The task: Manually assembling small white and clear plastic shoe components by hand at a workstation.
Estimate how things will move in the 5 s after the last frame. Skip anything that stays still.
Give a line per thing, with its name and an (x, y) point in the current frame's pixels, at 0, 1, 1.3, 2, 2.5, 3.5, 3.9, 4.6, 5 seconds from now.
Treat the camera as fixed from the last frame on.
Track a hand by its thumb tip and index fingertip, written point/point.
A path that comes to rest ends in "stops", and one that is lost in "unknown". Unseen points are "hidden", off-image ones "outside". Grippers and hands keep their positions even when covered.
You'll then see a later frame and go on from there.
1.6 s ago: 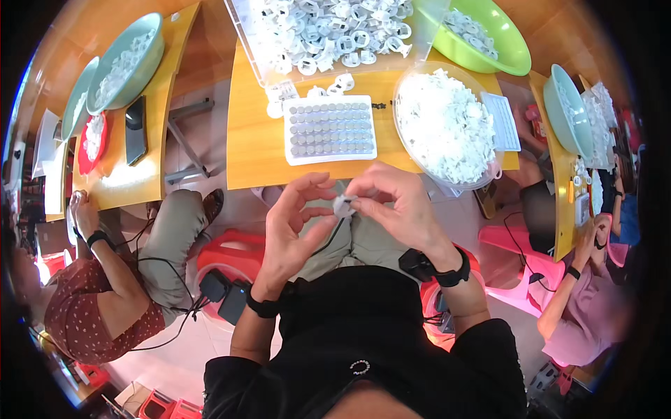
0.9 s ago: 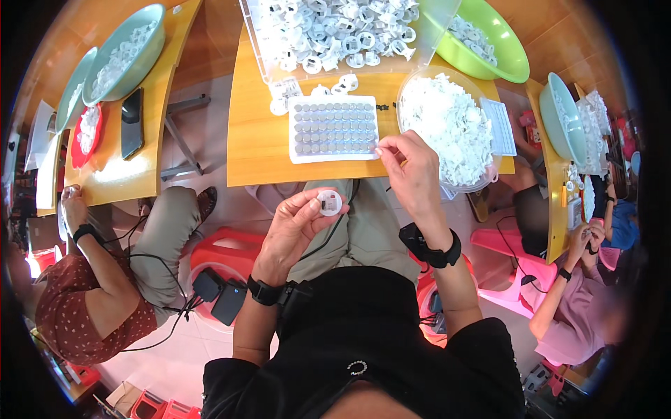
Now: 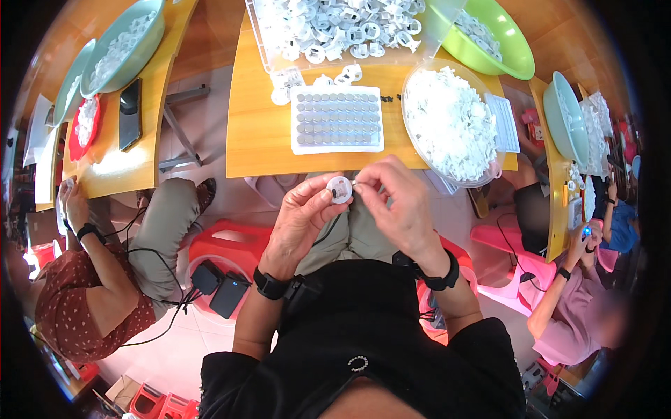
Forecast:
white plastic ring housing: (340, 190) (348, 194) (345, 190) (343, 188) (346, 186) (350, 192) (362, 200) (365, 201) (359, 198)
silver button battery: hidden hidden (381, 132) (369, 152) (351, 186) hidden hidden hidden hidden
left hand: (324, 192)/(334, 175) (337, 196)/(346, 182) (330, 192)/(340, 176) (324, 186)/(341, 172) (332, 188)/(342, 173) (340, 192)/(350, 177) (357, 202)/(366, 189) unknown
right hand: (363, 188)/(366, 180) (359, 192)/(360, 183) (384, 135)/(387, 130) (379, 153)/(385, 150) (362, 190)/(361, 182) (361, 193)/(357, 185) (368, 200)/(373, 193) stops

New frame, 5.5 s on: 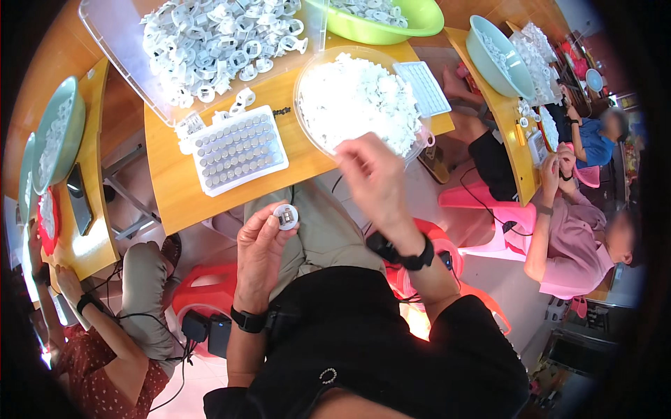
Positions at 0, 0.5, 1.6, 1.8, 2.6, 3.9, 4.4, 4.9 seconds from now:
small white plastic cover: hidden hidden (357, 124) (364, 115) (299, 206) (277, 223) (277, 221) (280, 219)
right hand: (340, 161)/(345, 154) (358, 141)/(361, 127) (358, 127)/(360, 119) (362, 121)/(362, 113) (309, 206)/(300, 199) (288, 221)/(278, 215) (288, 216)/(283, 207) (287, 218)/(286, 214)

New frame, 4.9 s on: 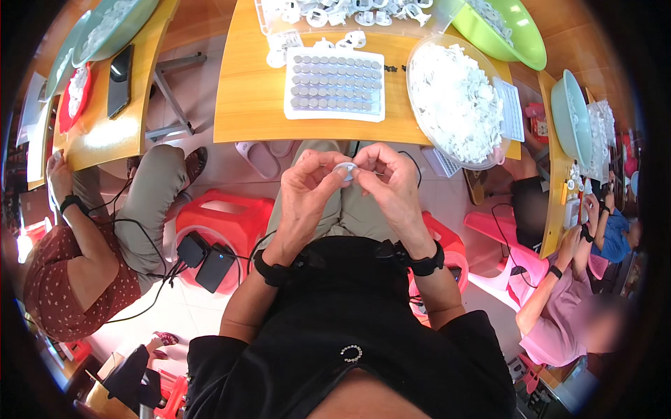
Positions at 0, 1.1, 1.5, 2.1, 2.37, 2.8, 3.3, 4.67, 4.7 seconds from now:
white plastic ring housing: (347, 172) (350, 165) (352, 168) (350, 169) (347, 166) (338, 175) (430, 132) hidden hidden
left hand: (346, 172)/(348, 162) (346, 178)/(346, 150) (347, 180)/(354, 155) (346, 182)/(352, 157) (341, 176)/(347, 157) (329, 178)/(333, 176) (351, 168)/(356, 149) (286, 47)/(275, 40) (284, 45)/(275, 38)
right hand: (355, 171)/(356, 167) (355, 168)/(359, 152) (355, 175)/(358, 156) (354, 174)/(357, 159) (353, 171)/(357, 158) (351, 181)/(351, 170) (445, 136)/(445, 130) (414, 131)/(414, 124) (415, 131)/(415, 124)

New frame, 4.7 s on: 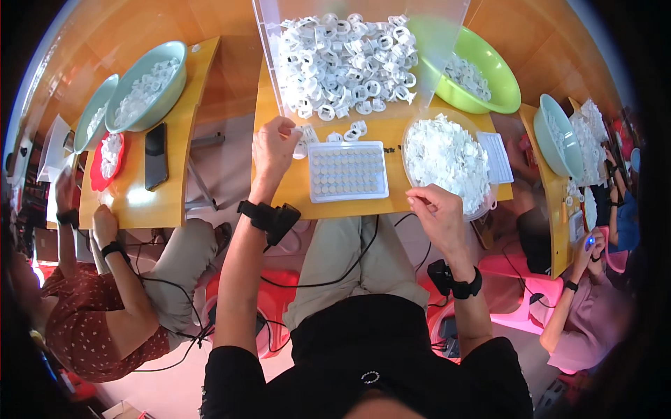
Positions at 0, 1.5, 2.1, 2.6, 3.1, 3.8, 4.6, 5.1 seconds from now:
white plastic ring housing: (297, 132) (351, 225) (341, 222) (347, 224) (353, 228) stops
silver button battery: hidden hidden (372, 186) (364, 209) (354, 226) hidden hidden hidden
silver button battery: hidden hidden hidden hidden hidden (371, 178) (368, 181) (356, 227)
left hand: (300, 136)/(291, 129) (343, 235)/(343, 215) (320, 222)/(334, 210) (332, 223)/(341, 214) (342, 227)/(347, 217) stops
right hand: (413, 199)/(412, 194) (381, 206)/(381, 207) (375, 186)/(381, 184) (369, 209)/(374, 204) (364, 228)/(364, 223) (378, 180)/(380, 178) (373, 181)/(377, 180) (366, 225)/(362, 219)

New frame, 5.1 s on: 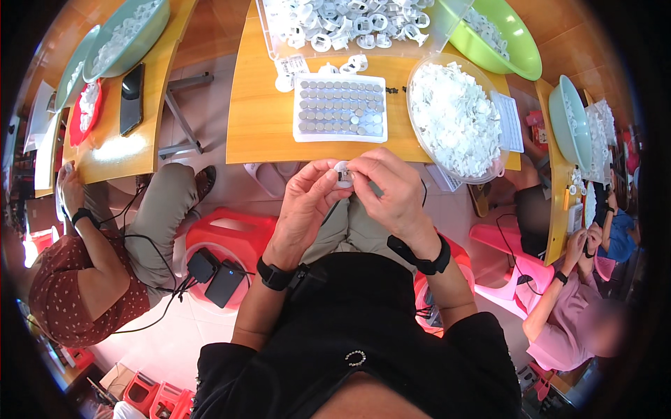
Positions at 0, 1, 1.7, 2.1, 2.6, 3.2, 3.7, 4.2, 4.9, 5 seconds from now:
white plastic ring housing: (343, 174) (343, 178) (354, 182) (362, 184) (345, 187) (346, 189) (350, 193) (352, 195) stops
left hand: (328, 172)/(337, 162) (331, 175)/(340, 168) (347, 181)/(353, 171) (356, 185)/(363, 175) (335, 185)/(344, 175) (334, 187)/(341, 179) (338, 191)/(346, 182) (339, 193)/(348, 185) (344, 195)/(349, 186) (345, 194)/(350, 186)
right hand: (359, 173)/(355, 165) (357, 181)/(352, 174) (364, 183)/(363, 176) (364, 180)/(373, 168) (361, 173)/(364, 162) (443, 117)/(448, 107) (445, 116)/(445, 107) (466, 115)/(465, 107) (467, 125)/(460, 116) (465, 128)/(457, 117)

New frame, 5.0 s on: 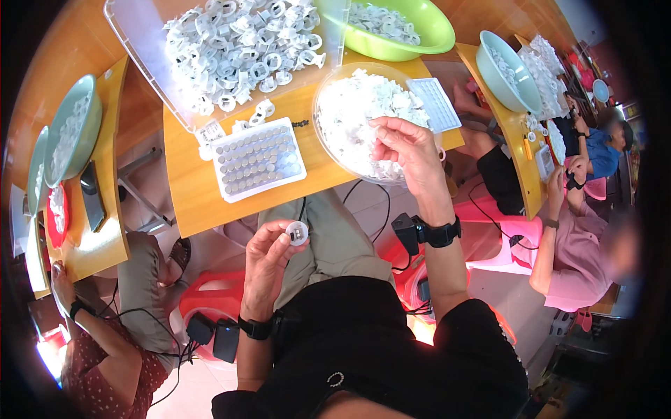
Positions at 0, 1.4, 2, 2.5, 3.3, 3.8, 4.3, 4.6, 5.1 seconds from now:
small white plastic cover: (372, 131) (307, 219) (300, 226) (297, 230) (299, 230) (298, 227) (302, 225) hidden hidden
left hand: (286, 236)/(290, 226) (278, 230)/(289, 220) (280, 229)/(290, 218) (284, 230)/(293, 219) (290, 230)/(298, 218) (285, 226)/(295, 217) (295, 230)/(299, 220) stops
right hand: (381, 131)/(371, 124) (314, 216)/(304, 209) (310, 223)/(298, 219) (305, 228)/(296, 223) (306, 229)/(301, 223) (308, 229)/(308, 221) (309, 224)/(313, 216) (306, 229)/(306, 219) (306, 227)/(308, 224)

